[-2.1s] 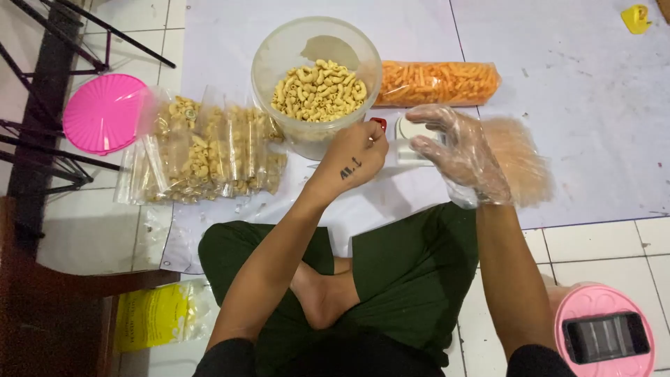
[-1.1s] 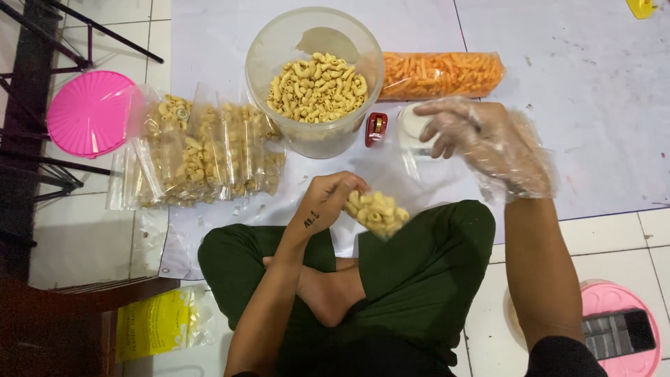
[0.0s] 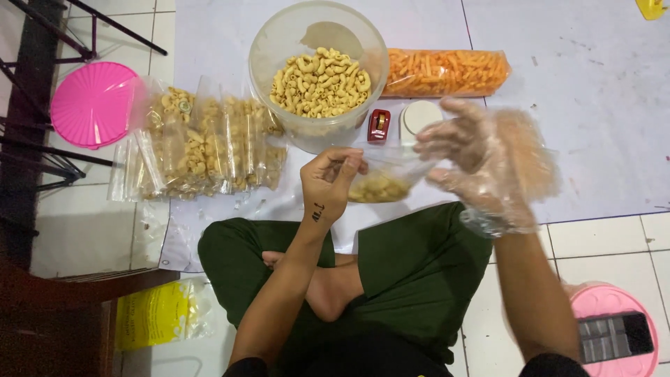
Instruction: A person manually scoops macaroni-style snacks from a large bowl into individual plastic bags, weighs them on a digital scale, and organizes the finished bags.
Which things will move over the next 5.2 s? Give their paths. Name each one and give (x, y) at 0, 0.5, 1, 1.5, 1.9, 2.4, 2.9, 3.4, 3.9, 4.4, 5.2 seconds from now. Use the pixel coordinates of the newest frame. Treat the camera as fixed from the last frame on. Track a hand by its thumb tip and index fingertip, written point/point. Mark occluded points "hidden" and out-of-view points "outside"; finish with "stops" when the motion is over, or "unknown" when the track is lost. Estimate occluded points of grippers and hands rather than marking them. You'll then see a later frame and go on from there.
small clear zip bag of macaroni snacks: (382, 178) (383, 172) (403, 188) (393, 195) (399, 187) (402, 190) (420, 151) (434, 113) (417, 126) (417, 126) (437, 99)
left hand: (357, 162)/(360, 155) (346, 150)/(352, 152) (397, 176)/(398, 168) (392, 177)/(403, 172) (410, 165)/(413, 169) (418, 162)/(419, 164) (363, 104)/(363, 84) (330, 102)/(323, 99) (328, 102)/(322, 99) (327, 104)/(322, 102) (348, 95)/(340, 70)
right hand: (429, 178)/(445, 101) (437, 144)/(428, 147) (410, 178)/(400, 167) (403, 190)/(403, 183) (408, 181)/(410, 185) (406, 181)/(405, 183) (441, 134)/(444, 132) (458, 95)/(455, 92) (434, 150)/(436, 150) (438, 153)/(433, 143) (467, 49)/(467, 42)

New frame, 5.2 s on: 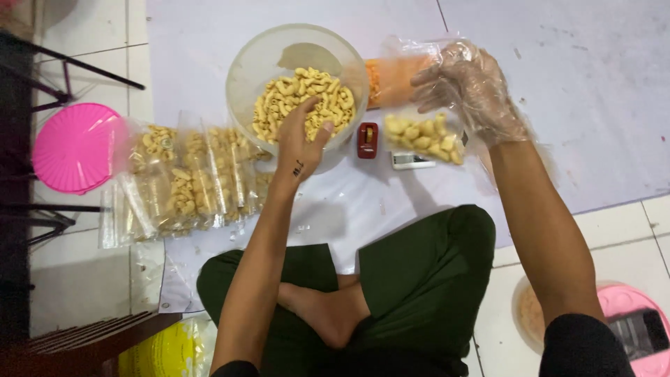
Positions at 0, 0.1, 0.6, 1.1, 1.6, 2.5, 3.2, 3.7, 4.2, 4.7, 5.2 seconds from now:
small clear zip bag of macaroni snacks: (421, 117) (387, 115) (285, 77) (290, 77) (294, 86) (307, 90) (317, 79) (306, 95) (284, 113) (294, 101) (413, 125)
left hand: (329, 124)/(318, 98) (338, 136)/(326, 90) (278, 91)/(271, 75) (294, 96)/(286, 87) (288, 99)/(287, 100) (299, 103)/(295, 108) (289, 92)/(294, 96) (258, 88)/(281, 90) (218, 98)/(246, 113) (244, 102)/(268, 123) (311, 112)/(311, 105)
right hand: (445, 67)/(444, 60) (417, 56)/(414, 56) (298, 98)/(303, 80) (292, 93)/(295, 93) (299, 89)/(302, 81) (312, 96)/(318, 100) (335, 64)/(342, 59) (324, 64)/(328, 30) (291, 40)/(295, 49) (278, 98)/(277, 18) (444, 106)/(432, 101)

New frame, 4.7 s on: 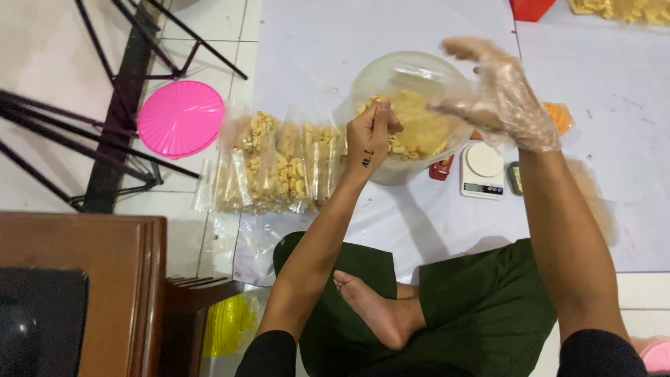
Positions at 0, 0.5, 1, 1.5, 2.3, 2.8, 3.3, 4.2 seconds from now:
small clear zip bag of macaroni snacks: (421, 113) (504, 155) (514, 137) (501, 147) (494, 155) (493, 155) (487, 161) (487, 161)
left hand: (387, 106)/(396, 127) (418, 126)/(418, 120) (419, 134)/(411, 118) (416, 132)/(410, 119) (414, 134)/(406, 124) (404, 135)/(394, 126) (395, 139)/(385, 132) (396, 142)/(385, 134)
right hand: (429, 108)/(446, 43) (542, 143)/(528, 137) (547, 124)/(541, 122) (514, 168)/(512, 172) (508, 169)/(505, 169) (502, 173)/(500, 175) (499, 182)/(500, 173) (495, 178)/(498, 177)

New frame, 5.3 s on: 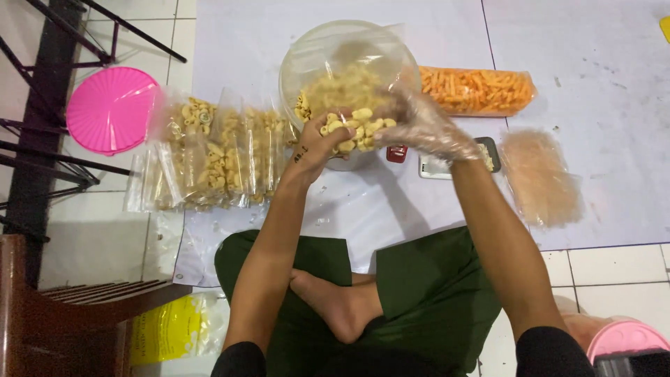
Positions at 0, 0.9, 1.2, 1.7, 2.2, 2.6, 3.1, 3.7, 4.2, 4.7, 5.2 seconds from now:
small clear zip bag of macaroni snacks: (354, 105) (358, 119) (361, 136) (359, 138) (356, 136) (361, 119) (427, 176) (442, 131) (439, 141) (439, 141) (449, 140)
left hand: (355, 129)/(350, 113) (344, 116)/(335, 128) (337, 113)/(341, 132) (338, 121)/(341, 136) (343, 127)/(351, 134) (333, 120)/(351, 119) (424, 166)/(431, 163) (355, 126)/(344, 115) (360, 126)/(343, 128) (357, 127)/(342, 129) (362, 121)/(346, 117)
right hand: (377, 139)/(373, 88) (374, 105)/(373, 94) (374, 100)/(373, 108) (359, 115)/(364, 107) (362, 100)/(365, 101) (405, 95)/(396, 98) (455, 169)/(450, 165) (464, 112)/(476, 126) (454, 174)/(448, 160) (451, 175)/(450, 157) (465, 139)/(468, 135)

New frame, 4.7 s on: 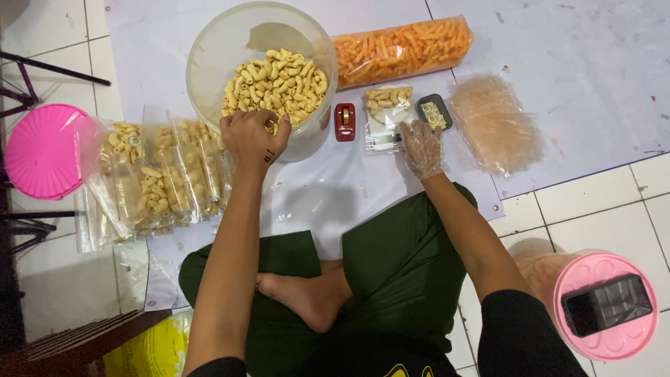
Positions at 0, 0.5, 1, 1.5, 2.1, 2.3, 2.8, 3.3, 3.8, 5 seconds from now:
small clear zip bag of macaroni snacks: (388, 110) (388, 109) (314, 139) (249, 74) (261, 65) (263, 64) (265, 75) (269, 73) (276, 81) (309, 202)
left hand: (287, 117)/(274, 122) (289, 110)/(275, 109) (296, 168)/(323, 113) (261, 111)/(254, 77) (277, 90)/(269, 86) (264, 78)/(268, 89) (259, 86)/(262, 96) (253, 73)/(261, 83) (239, 73)/(262, 104) (276, 183)/(279, 175)
right hand: (408, 142)/(403, 125) (401, 105)/(404, 100) (320, 74)/(320, 71) (275, 108)/(264, 38) (269, 88)/(269, 74) (269, 97)/(270, 87) (268, 86)/(270, 77) (278, 64)/(280, 53) (284, 46)/(292, 48) (321, 176)/(315, 170)

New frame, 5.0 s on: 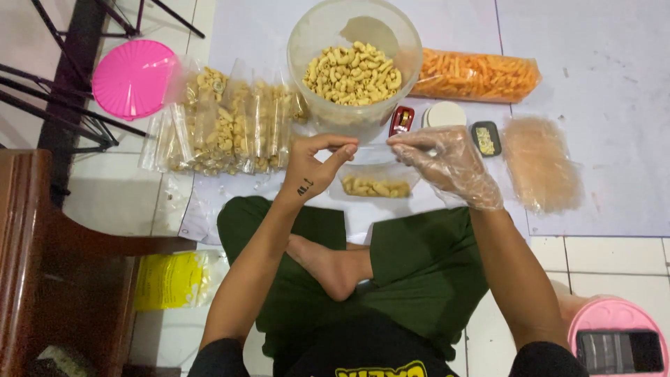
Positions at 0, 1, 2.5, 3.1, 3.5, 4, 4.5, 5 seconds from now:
small clear zip bag of macaroni snacks: (375, 174) (369, 178) (381, 126) (386, 129) (397, 118) (369, 123) (363, 128) (359, 124)
left hand: (354, 148)/(358, 141) (339, 168)/(350, 162) (361, 118)/(369, 101) (370, 107)/(375, 100) (379, 105)/(386, 100) (366, 100)/(375, 96) (362, 103)/(371, 101) (355, 98)/(361, 96)
right hand: (398, 150)/(393, 144) (406, 169)/(401, 161) (407, 122)/(412, 106) (416, 109)/(412, 107) (351, 149)/(351, 144) (284, 363)/(280, 318) (280, 325)/(289, 313) (281, 367)/(289, 361)

